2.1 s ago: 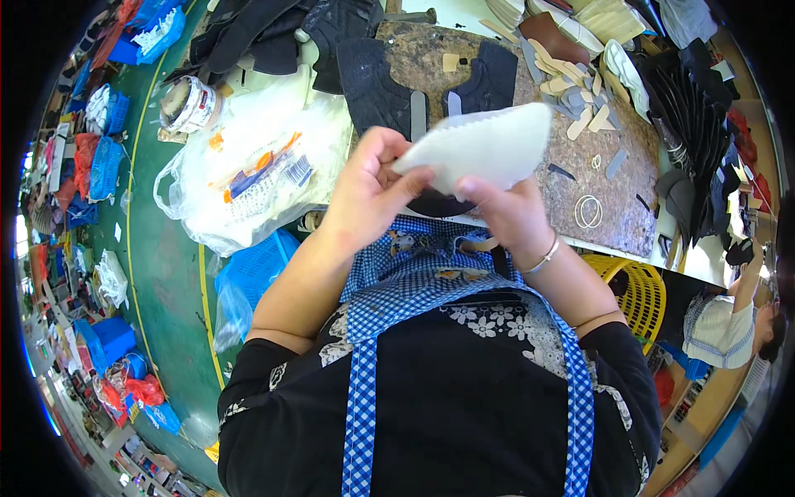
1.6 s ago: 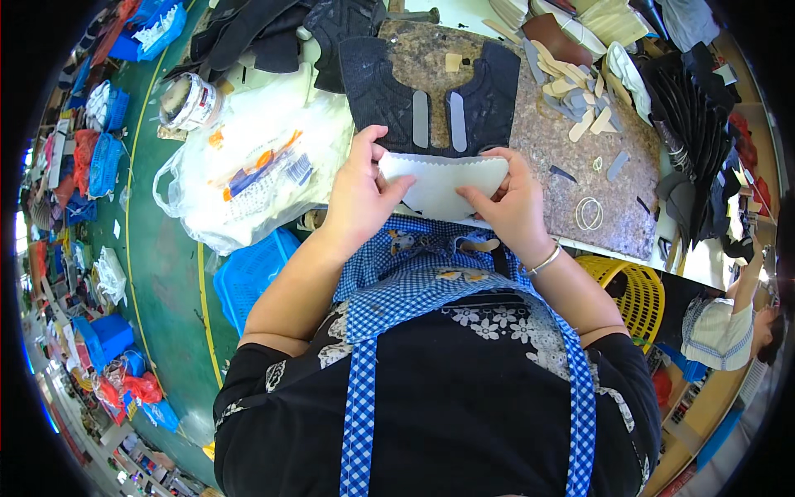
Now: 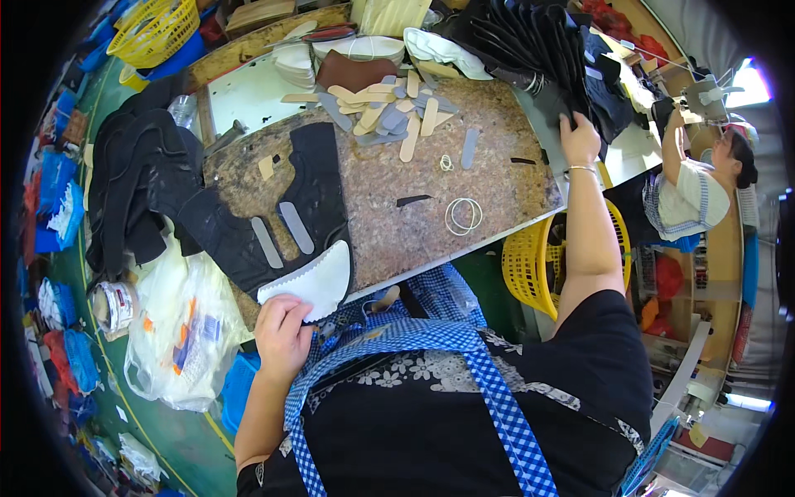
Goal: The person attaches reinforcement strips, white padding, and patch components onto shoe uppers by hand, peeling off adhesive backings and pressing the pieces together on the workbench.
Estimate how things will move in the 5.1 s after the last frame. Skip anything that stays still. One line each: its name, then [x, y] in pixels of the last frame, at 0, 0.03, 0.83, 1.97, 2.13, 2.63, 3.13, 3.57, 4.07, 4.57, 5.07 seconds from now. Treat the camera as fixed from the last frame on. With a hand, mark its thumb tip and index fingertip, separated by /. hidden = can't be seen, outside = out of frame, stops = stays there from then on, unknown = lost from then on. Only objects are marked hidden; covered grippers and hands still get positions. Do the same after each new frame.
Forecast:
white toe padding: [311, 283] [309, 285] [315, 284] [331, 296] [333, 298] hidden hidden hidden hidden hidden hidden
black shoe upper: [320, 209] [320, 209] [320, 209] [320, 209] [320, 209] [320, 209] [320, 209] [304, 241] [465, 12] [528, 13] hidden
black toe patch: hidden hidden hidden [606, 114] [482, 167] [308, 289] [312, 286] [308, 294] hidden hidden hidden
stack of dark grey toe patches: [555, 109] [553, 104] [479, 118] [463, 139] [445, 149] stops
black shoe upper: hidden hidden hidden hidden hidden hidden [173, 198] [173, 198] [173, 198] [173, 198] [164, 218]
left hand: [305, 325]/[306, 309] [305, 324]/[306, 308] [315, 325]/[316, 314] [458, 172]/[442, 148] [449, 199]/[434, 157] [271, 293]/[252, 283] [291, 303]/[258, 282] [308, 314]/[292, 301] [171, 296]/[173, 283] [232, 243]/[220, 233] [176, 170]/[171, 167]
right hand: [557, 122]/[568, 115] [554, 116]/[565, 112] [485, 130]/[489, 123] [625, 133]/[622, 130] [510, 142]/[514, 122] [336, 249]/[331, 207] [349, 252]/[331, 216] [341, 303]/[318, 272] [540, 1]/outside [550, 32]/[555, 26] [450, 56]/outside

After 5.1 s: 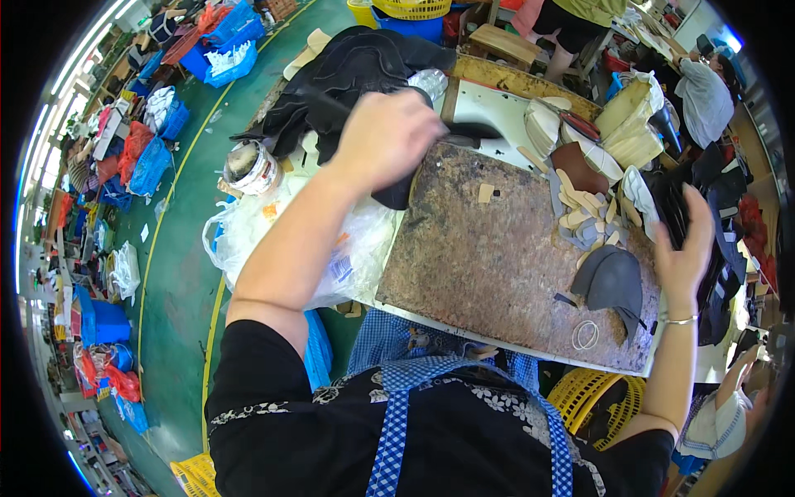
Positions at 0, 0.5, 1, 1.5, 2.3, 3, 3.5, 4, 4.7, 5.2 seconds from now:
black shoe upper: [391, 155] [442, 296] [493, 241] [502, 261] [518, 241] stops
grey reinforcement strip: hidden hidden hidden [565, 221] [485, 278] [478, 279] [488, 300] [490, 253] [485, 255] [491, 245]
left hand: [434, 133]/[431, 127] [453, 242]/[440, 203] [447, 276]/[452, 249] [426, 295]/[424, 260] [486, 285]/[489, 290] [477, 285]/[482, 283] [471, 293]/[470, 309] [467, 288]/[474, 267] [468, 285]/[478, 266] [482, 273]/[487, 263]
right hand: [659, 222]/[688, 188] [470, 279]/[471, 275] [492, 257]/[479, 258] [558, 232]/[569, 222] [489, 276]/[497, 255] [490, 291]/[488, 280] [519, 303]/[515, 293] [494, 245]/[496, 241] [572, 191]/[578, 192] [627, 211]/[617, 201]

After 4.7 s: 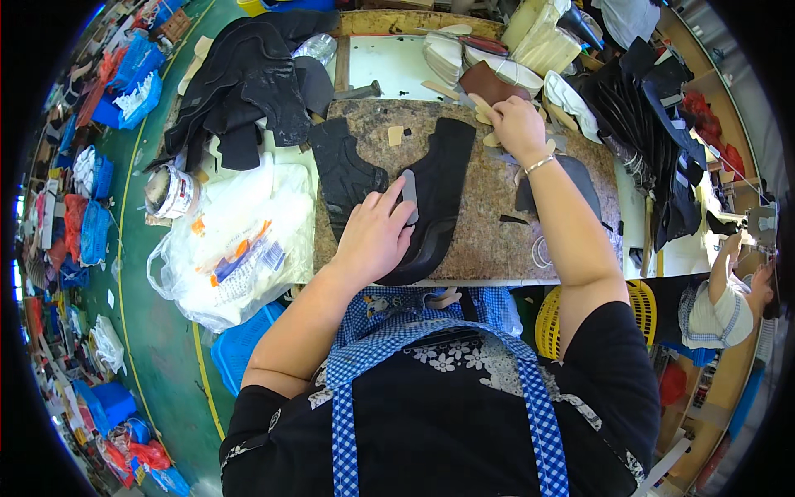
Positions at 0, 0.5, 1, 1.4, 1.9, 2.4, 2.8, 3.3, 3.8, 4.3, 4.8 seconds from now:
grey reinforcement strip: hidden [538, 123] [410, 204] [425, 217] [402, 234] [381, 188] [383, 192] [378, 187] stops
white toe padding: hidden hidden hidden hidden hidden hidden hidden [259, 187] [282, 166] [317, 194] [328, 216]
bunch of white toe paddings: hidden hidden hidden hidden hidden hidden [273, 189] [259, 187] [276, 178] [300, 205] [309, 216]
left hand: [404, 233]/[408, 211] [410, 215]/[411, 204] [403, 204]/[410, 203] [415, 225]/[420, 226] [387, 237]/[395, 252] [370, 236]/[373, 215] [271, 193]/[260, 179] [258, 205]/[239, 186] [270, 194]/[267, 178] [339, 236]/[331, 201] [347, 238]/[351, 232]
right hand: [490, 109]/[497, 109] [556, 114]/[542, 107] [422, 217]/[416, 204] [426, 222]/[431, 218] [413, 239]/[408, 221] [379, 186]/[385, 181] [393, 227]/[386, 216] [381, 221]/[381, 212] [367, 232]/[342, 217] [352, 242]/[336, 208] [358, 241]/[353, 221]

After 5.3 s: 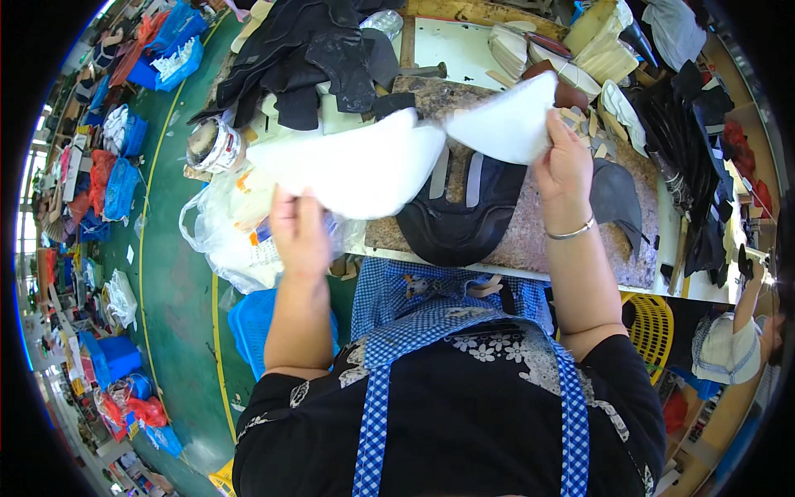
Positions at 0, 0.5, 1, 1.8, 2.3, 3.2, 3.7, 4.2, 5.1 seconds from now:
stack of dark grey toe patches: [616, 196] [616, 196] [616, 196] [616, 196] [616, 196] [597, 191] [642, 179] [604, 212] [596, 215]
white toe padding: [509, 124] [408, 190] [457, 224] [455, 235] [456, 223] [464, 233] stops
bunch of white toe paddings: [360, 168] [318, 167] hidden hidden hidden hidden hidden hidden hidden
black toe patch: hidden hidden hidden hidden hidden [630, 194] [673, 199] [627, 205] [464, 254]
left hand: [306, 186]/[310, 167] [431, 221]/[434, 193] [432, 229]/[428, 226] [430, 272]/[449, 255] [442, 258]/[455, 240] [441, 267]/[443, 240] [413, 163]/[409, 155] [583, 228]/[590, 211] [432, 227]/[424, 220]
right hand: [557, 106]/[543, 107] [442, 206]/[448, 193] [488, 236]/[485, 224] [497, 257]/[508, 244] [478, 262]/[471, 242] [647, 206]/[642, 202] [680, 214]/[675, 210] [644, 204]/[640, 210] [515, 252]/[514, 237]

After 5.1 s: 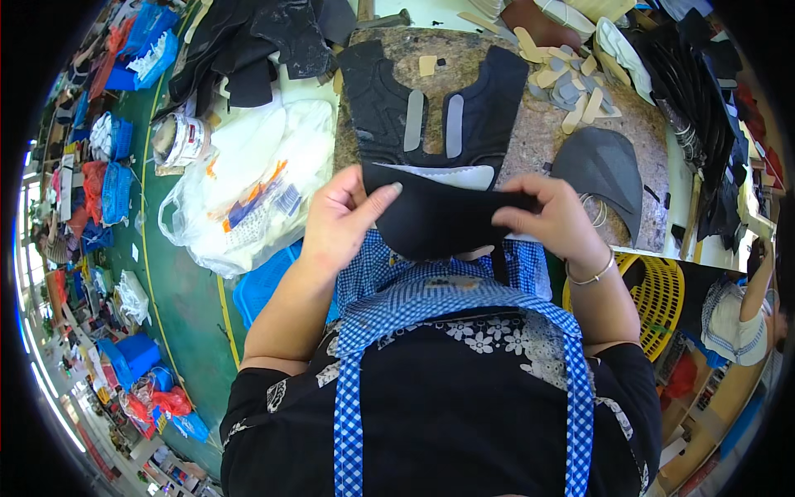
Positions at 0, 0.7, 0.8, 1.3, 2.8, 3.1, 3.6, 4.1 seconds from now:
black shoe upper: [484, 122] [484, 122] [484, 122] [438, 229] hidden hidden hidden hidden
black toe patch: [441, 217] [435, 191] [434, 186] [441, 200] hidden hidden hidden hidden
black shoe upper: [298, 40] [298, 40] [298, 40] [298, 40] [428, 13] [441, 126] [422, 133] [457, 132]
left hand: [400, 191]/[391, 184] [396, 191]/[372, 161] [413, 229]/[416, 205] [401, 193]/[401, 191] [364, 75]/[363, 43] [350, 131]/[341, 108] [408, 203]/[406, 188] [367, 171]/[362, 139]
right hand: [500, 213]/[498, 195] [490, 188]/[498, 156] [471, 240]/[459, 206] [461, 196]/[455, 193] [594, 125]/[597, 87] [476, 155]/[458, 154] [460, 190]/[447, 182] [547, 152]/[549, 148]

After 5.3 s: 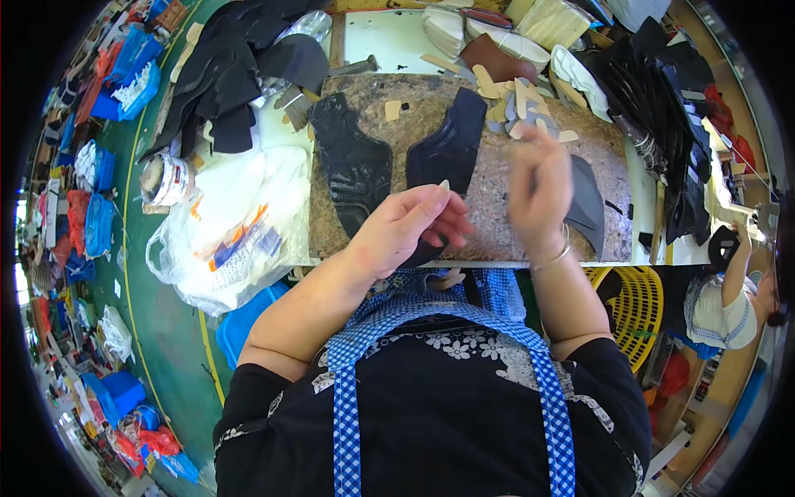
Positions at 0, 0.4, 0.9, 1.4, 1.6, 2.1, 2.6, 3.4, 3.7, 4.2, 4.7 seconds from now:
grey reinforcement strip: [517, 134] [438, 201] [419, 210] [428, 224] [427, 210] [419, 175] [416, 174] [405, 172] stops
grey reinforcement strip: hidden hidden hidden hidden hidden hidden [541, 131] [419, 198] [431, 214] [416, 215] [385, 171]
left hand: [446, 196]/[461, 211] [432, 214]/[427, 209] [419, 217]/[425, 215] [408, 220]/[410, 242] [423, 213]/[422, 236] [409, 217]/[414, 194] [408, 205]/[416, 186] [418, 210]/[423, 202] [417, 218]/[424, 223] [404, 220]/[395, 222] [375, 218]/[374, 200]
right hand: [508, 162]/[509, 152] [452, 196]/[456, 174] [436, 216]/[431, 205] [474, 237]/[476, 225] [444, 209]/[447, 193] [423, 168]/[424, 158] [538, 130]/[551, 121] [434, 208]/[429, 195] [450, 199]/[453, 189] [416, 206]/[417, 186] [388, 164]/[390, 152]

